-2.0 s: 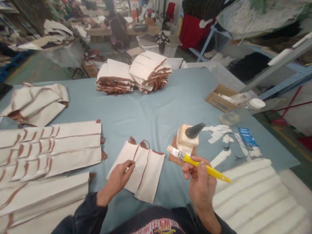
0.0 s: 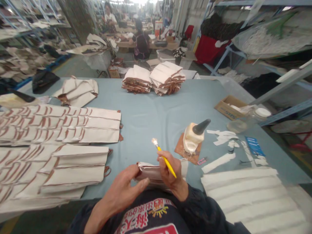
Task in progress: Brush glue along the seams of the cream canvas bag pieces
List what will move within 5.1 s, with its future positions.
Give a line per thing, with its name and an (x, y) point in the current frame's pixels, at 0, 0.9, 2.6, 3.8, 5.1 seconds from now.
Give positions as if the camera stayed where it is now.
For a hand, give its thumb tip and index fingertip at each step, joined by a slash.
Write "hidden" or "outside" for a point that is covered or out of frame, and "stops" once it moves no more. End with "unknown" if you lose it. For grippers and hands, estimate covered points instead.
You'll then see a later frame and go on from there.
yellow-handled glue brush: (164, 158) (193, 190) hidden (176, 143) (165, 142)
cream canvas bag piece with brown lining: (156, 174) (151, 160) (148, 155) (153, 166) (145, 160)
left hand: (147, 180)/(147, 179) (145, 179)/(153, 187) (140, 171)/(145, 181) (145, 166)/(153, 166) (143, 155)/(140, 160)
right hand: (161, 158)/(156, 155) (181, 185)/(174, 187) unknown

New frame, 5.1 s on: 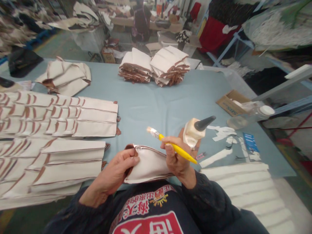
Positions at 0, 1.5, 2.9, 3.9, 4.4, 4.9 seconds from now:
yellow-handled glue brush: (172, 145) (178, 171) (215, 155) (210, 149) (216, 147) (199, 169)
cream canvas bag piece with brown lining: (148, 164) (142, 153) hidden (149, 149) (159, 149) (150, 150)
left hand: (146, 160)/(141, 162) (140, 164)/(146, 171) unknown
right hand: (166, 145)/(159, 144) (166, 170)/(157, 173) (218, 152)/(210, 153) (211, 144)/(204, 148) (219, 141)/(209, 144) (190, 168)/(183, 167)

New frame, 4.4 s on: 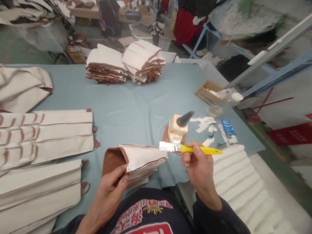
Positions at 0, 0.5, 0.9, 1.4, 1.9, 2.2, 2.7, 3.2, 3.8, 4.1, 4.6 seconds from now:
yellow-handled glue brush: (190, 150) (165, 198) (156, 196) (162, 177) (152, 192) (150, 191) (149, 156) (156, 143) (159, 176) (159, 175) (162, 169)
cream canvas bag piece with brown lining: (135, 164) (120, 171) (121, 176) (122, 191) (115, 206) (116, 207) (122, 198) (129, 182) (124, 176) (123, 173) (130, 182)
left hand: (124, 175)/(132, 168) (117, 189)/(129, 187) (115, 193)/(128, 187) (116, 189)/(123, 179) (107, 202)/(116, 184) (109, 202)/(115, 186) (112, 201)/(124, 184) (121, 201)/(130, 207) (118, 192)/(122, 202) (119, 188)/(126, 194) (122, 178)/(129, 174)
right hand: (191, 143)/(184, 146) (155, 198)/(147, 197) (155, 191)/(147, 194) (166, 171)/(156, 176) (145, 194)/(137, 193) (145, 193)/(136, 192) (142, 154)/(136, 151) (151, 142)/(146, 140) (155, 173)/(149, 182) (155, 171)/(147, 180) (158, 161)/(152, 169)

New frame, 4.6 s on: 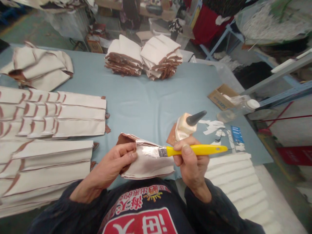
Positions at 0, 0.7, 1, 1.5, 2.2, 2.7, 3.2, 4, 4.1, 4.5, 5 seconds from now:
yellow-handled glue brush: (184, 151) (182, 149) (172, 140) (174, 129) (181, 152) (174, 161) (186, 148) (182, 161) (187, 169) (178, 180) (172, 185)
cream canvas bag piece with brown lining: (147, 160) (149, 163) (148, 161) (149, 156) (143, 165) (139, 158) (149, 166) (149, 175) (148, 177) (144, 184) (142, 185)
left hand: (142, 154)/(146, 155) (142, 157)/(146, 156) (143, 156)/(149, 153) (138, 151)/(144, 157) (136, 166)/(137, 176) (136, 165)/(136, 176) (141, 160)/(139, 169) (141, 165)/(141, 168) (141, 166)/(141, 168) (139, 171)/(140, 170) (138, 172)/(130, 172)
right hand: (182, 143)/(173, 150) (179, 145)/(170, 148) (174, 139)/(166, 139) (170, 127)/(165, 125) (179, 143)/(171, 152) (174, 149)/(166, 159) (187, 141)/(178, 150) (174, 162)/(166, 162) (176, 164)/(168, 164) (172, 172)/(164, 174) (172, 181)/(164, 184)

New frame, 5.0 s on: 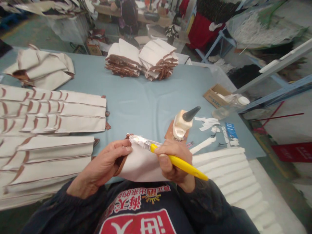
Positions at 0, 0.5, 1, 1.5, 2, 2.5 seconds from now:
yellow-handled glue brush: (167, 156) (196, 146) (175, 147) (171, 149) (172, 138) (175, 131)
cream canvas bag piece with brown lining: (142, 162) (147, 149) (137, 138) (139, 137) (137, 136) (145, 146)
left hand: (138, 150)/(131, 153) (137, 155)/(137, 161) (133, 155)/(139, 163) (134, 154)/(140, 160) (136, 152)/(141, 158) (144, 162)/(149, 168)
right hand: (167, 153)/(160, 156) (190, 139)/(181, 143) (171, 141)/(166, 149) (164, 141)/(159, 146) (171, 131)/(167, 141) (176, 126)/(170, 132)

